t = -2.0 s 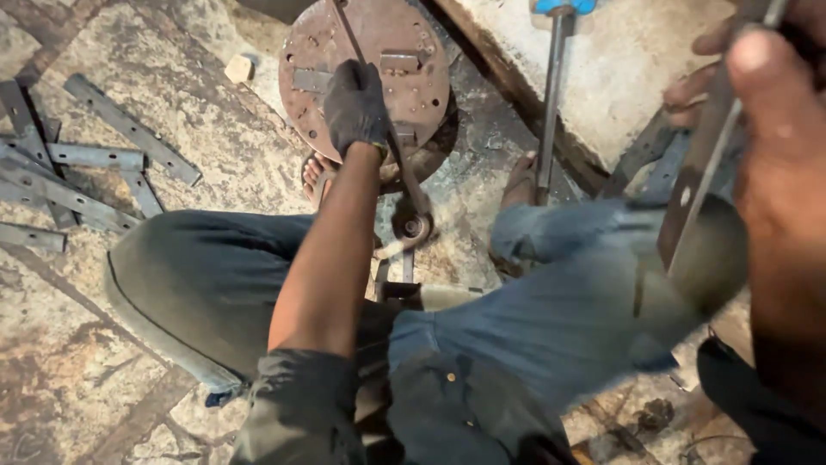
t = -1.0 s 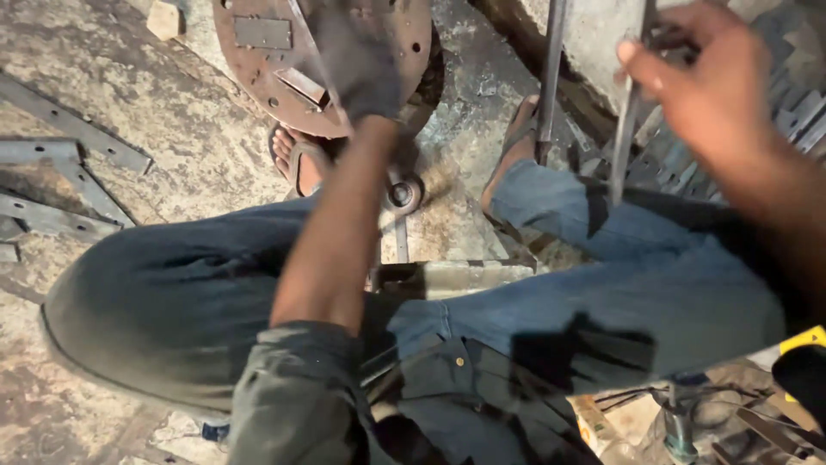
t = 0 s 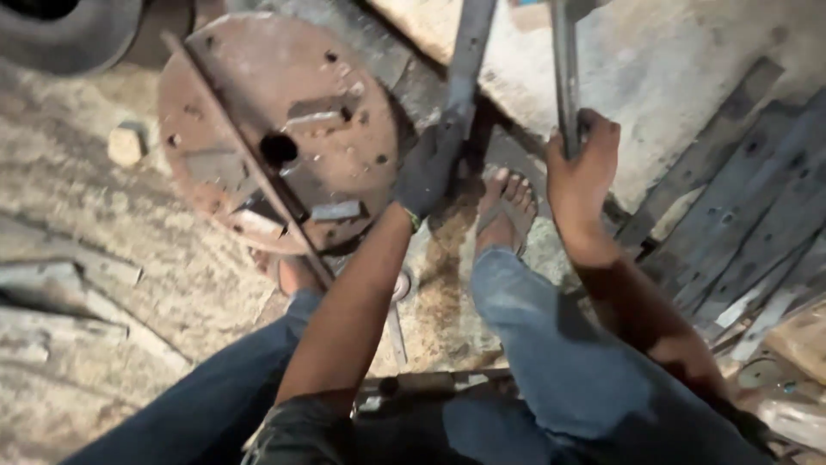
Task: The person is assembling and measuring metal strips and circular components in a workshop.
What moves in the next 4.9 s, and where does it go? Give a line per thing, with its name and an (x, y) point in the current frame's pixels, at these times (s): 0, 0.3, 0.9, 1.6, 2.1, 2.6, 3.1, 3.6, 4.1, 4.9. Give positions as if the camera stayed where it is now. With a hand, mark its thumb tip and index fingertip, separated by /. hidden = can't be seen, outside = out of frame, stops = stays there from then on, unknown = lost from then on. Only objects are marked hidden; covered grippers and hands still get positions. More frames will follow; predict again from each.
grey metal strip with holes: (467, 58) (500, 64) (501, 57) (488, 56) (485, 55) (491, 67) (487, 67) (497, 65) (493, 63) (529, 38)
blue-headed hammer: (567, 90) (594, 123) (687, 75) (665, 68) (638, 80) (650, 93) (618, 100) (597, 98) (598, 105) (633, 116)
left hand: (458, 126)/(457, 138) (482, 107)/(480, 118) (494, 98)/(462, 109) (484, 85)/(470, 115) (481, 96)/(462, 119) (484, 112)/(458, 136) (477, 120)/(452, 138) (488, 108)/(445, 128) (480, 91)/(444, 105) (498, 88)/(507, 30)
right hand: (549, 138)/(578, 121) (575, 174)/(581, 172) (649, 87)/(646, 95) (606, 98)/(631, 103) (600, 111)/(618, 105) (630, 113)/(632, 113) (615, 109)/(643, 95) (579, 118)/(593, 125) (578, 134)/(591, 151) (606, 155)/(615, 174)

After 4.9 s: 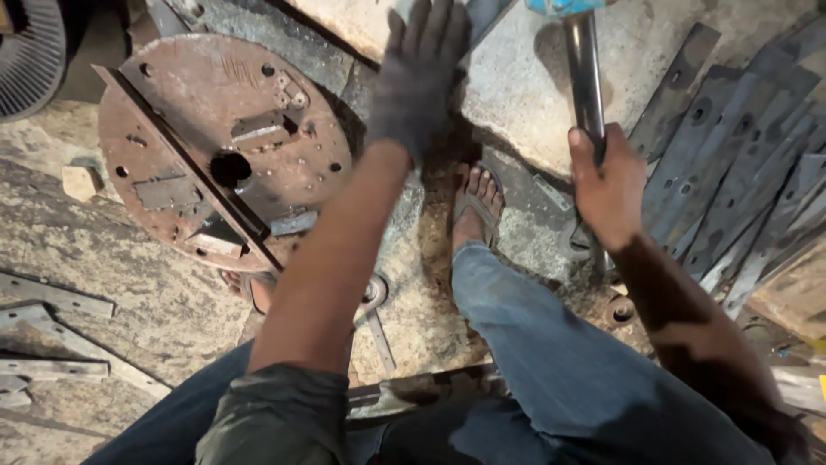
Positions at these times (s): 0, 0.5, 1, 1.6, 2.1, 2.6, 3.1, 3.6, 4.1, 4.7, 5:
grey metal strip with holes: (480, 15) (483, 22) (495, 20) (489, 13) (490, 12) (499, 8) (492, 23) (490, 29) (484, 29) (484, 27) (478, 31)
blue-headed hammer: (587, 97) (568, 84) (615, 76) (641, 63) (662, 44) (663, 41) (698, 49) (590, 89) (573, 106) (590, 90) (684, 81)
left hand: (456, 74)/(455, 9) (476, 115)/(468, 41) (474, 116)/(470, 48) (473, 110)/(465, 47) (473, 104)/(467, 46) (470, 112)/(468, 59) (469, 111)/(468, 58) (466, 109)/(466, 57) (465, 103)/(463, 52) (459, 108)/(463, 55) (465, 104)/(465, 49)
right hand: (574, 135)/(588, 152) (560, 121)/(587, 125) (580, 117)/(599, 118) (594, 101)/(611, 112) (610, 72)/(615, 96) (608, 71)/(628, 87) (664, 57)/(648, 74) (569, 116)/(586, 118) (561, 126)/(578, 123) (562, 116)/(578, 130) (649, 102)/(634, 111)

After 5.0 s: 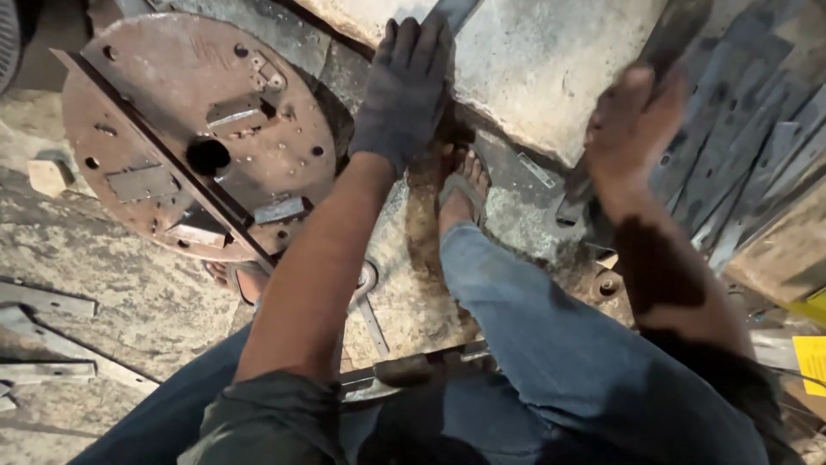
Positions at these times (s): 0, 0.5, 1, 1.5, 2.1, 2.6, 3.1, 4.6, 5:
rusty angle iron bar: (168, 161) (168, 161) (168, 161) (168, 161) (168, 161) (168, 161) (168, 161) (220, 249) (288, 421)
grey metal strip with holes: (454, 9) (451, 2) (449, 3) (453, 5) (457, 9) outside (449, 19) (408, 406) (308, 427)
blue-headed hammer: (665, 52) (663, 40) (676, 18) (666, 13) (640, 8) (637, 29) (604, 32) outside outside
left hand: (446, 87)/(443, 29) (443, 82)/(443, 28) (438, 81)/(435, 26) (434, 94)/(434, 43) (436, 106)/(443, 49) (424, 93)/(435, 50) (443, 138)/(431, 120) (162, 236)/(156, 184) outside/(149, 360)
right hand: (631, 74)/(616, 86) (600, 72)/(599, 90) (644, 23)/(628, 37) (622, 19)/(635, 20) outside/(632, 14) (613, 53)/(639, 56) (597, 72)/(631, 59) outside/(411, 356) outside/(367, 398)

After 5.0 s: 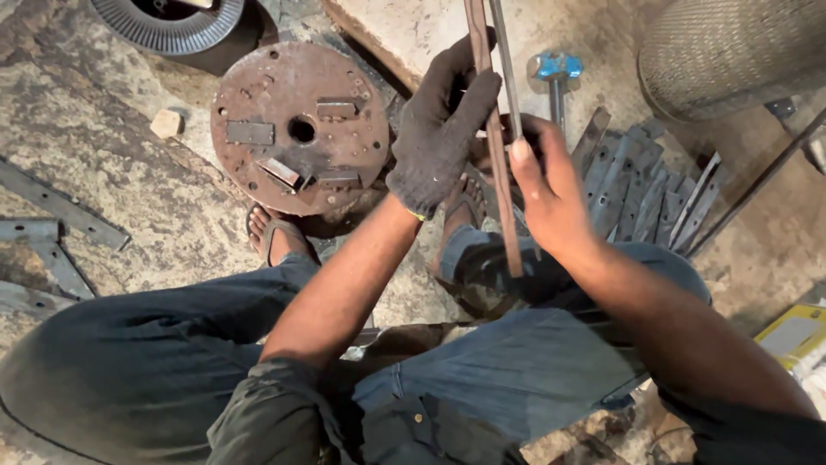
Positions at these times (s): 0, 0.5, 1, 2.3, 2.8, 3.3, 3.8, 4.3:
rusty angle iron bar: (490, 103) (496, 122) (498, 128) (501, 129) (501, 130) (497, 133) (453, 128) (306, 135)
grey metal strip with holes: (511, 88) (514, 104) (515, 117) (520, 119) (521, 119) (517, 121) (515, 129) (508, 108)
left hand: (487, 83)/(480, 42) (493, 86)/(487, 29) (497, 86)/(494, 41) (502, 86)/(501, 42) (505, 94)/(500, 45) (504, 93)/(498, 43) (466, 78)/(470, 59) (308, 123)/(302, 128)
right hand: (518, 143)/(511, 122) (508, 153)/(502, 134) (505, 156)/(502, 142) (519, 164)/(513, 147) (512, 161)/(514, 147) (511, 160)/(511, 143) (507, 153)/(509, 140) (501, 115)/(510, 122)

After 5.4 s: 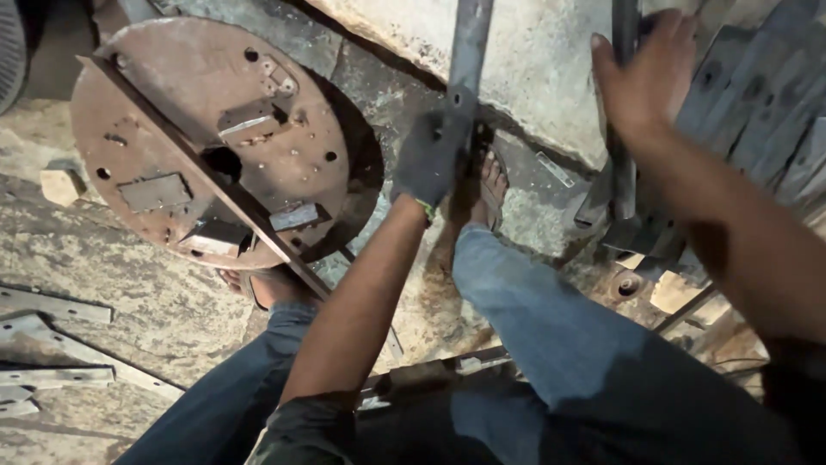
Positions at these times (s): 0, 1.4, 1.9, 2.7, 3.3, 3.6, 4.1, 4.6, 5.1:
grey metal strip with holes: (467, 58) (455, 52) (463, 53) (466, 32) (455, 34) (454, 23) (440, 18) (434, 27) (425, 38)
blue-headed hammer: (623, 78) (529, 78) (542, 72) (662, 18) (627, 37) (603, 31) (565, 18) (613, 11) (591, 2)
left hand: (463, 120)/(443, 121) (453, 76)/(453, 115) (458, 81)/(446, 102) (445, 115)/(437, 130) (429, 97)/(443, 76) (430, 88)/(444, 59) (428, 100)/(427, 75) (426, 78)/(418, 123) (414, 111)/(408, 151)
right hand: (602, 52)/(667, 15) (544, 79)/(541, 88) (575, 67)/(568, 91) (643, 33)/(608, 79) outside/(615, 54) (604, 32)/(584, 79) (563, 37)/(565, 83) (608, 26)/(577, 73) (583, 14)/(563, 57)

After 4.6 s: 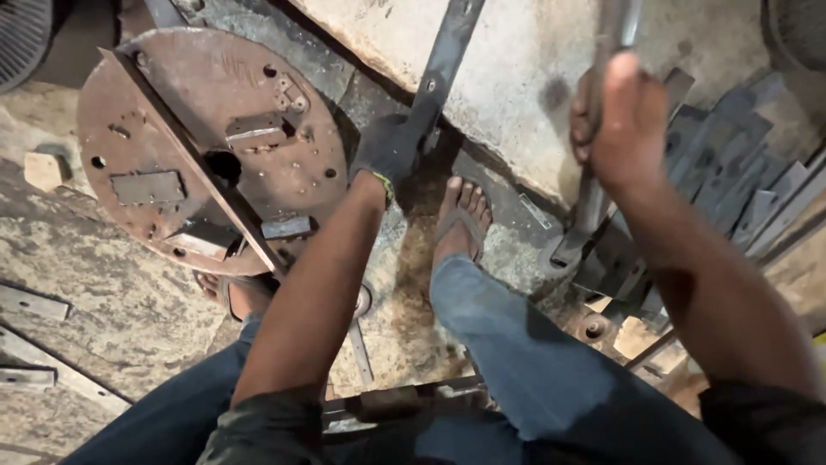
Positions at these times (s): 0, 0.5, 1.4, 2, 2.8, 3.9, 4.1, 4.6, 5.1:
grey metal strip with holes: (447, 54) (437, 63) (454, 43) (450, 56) (442, 56) (438, 44) (446, 55) (445, 53) (427, 86)
blue-headed hammer: (612, 58) (592, 49) (565, 78) (583, 56) (557, 71) (526, 85) (511, 83) (529, 55) (596, 2)
left hand: (436, 100)/(423, 141) (421, 129)/(411, 167) (406, 140)/(412, 119) (439, 124)/(432, 156) (436, 124)/(430, 160) (434, 97)/(433, 127) (445, 113)/(439, 137) (449, 154)/(444, 159) (439, 203)/(451, 219)
right hand: (607, 71)/(576, 110) (586, 60)/(565, 95) (567, 90)/(555, 139) (593, 46)/(564, 93) (551, 82)/(545, 117) (523, 102)/(526, 123) (515, 82)/(517, 124) (527, 69)/(531, 110) (588, 20)/(617, 15)

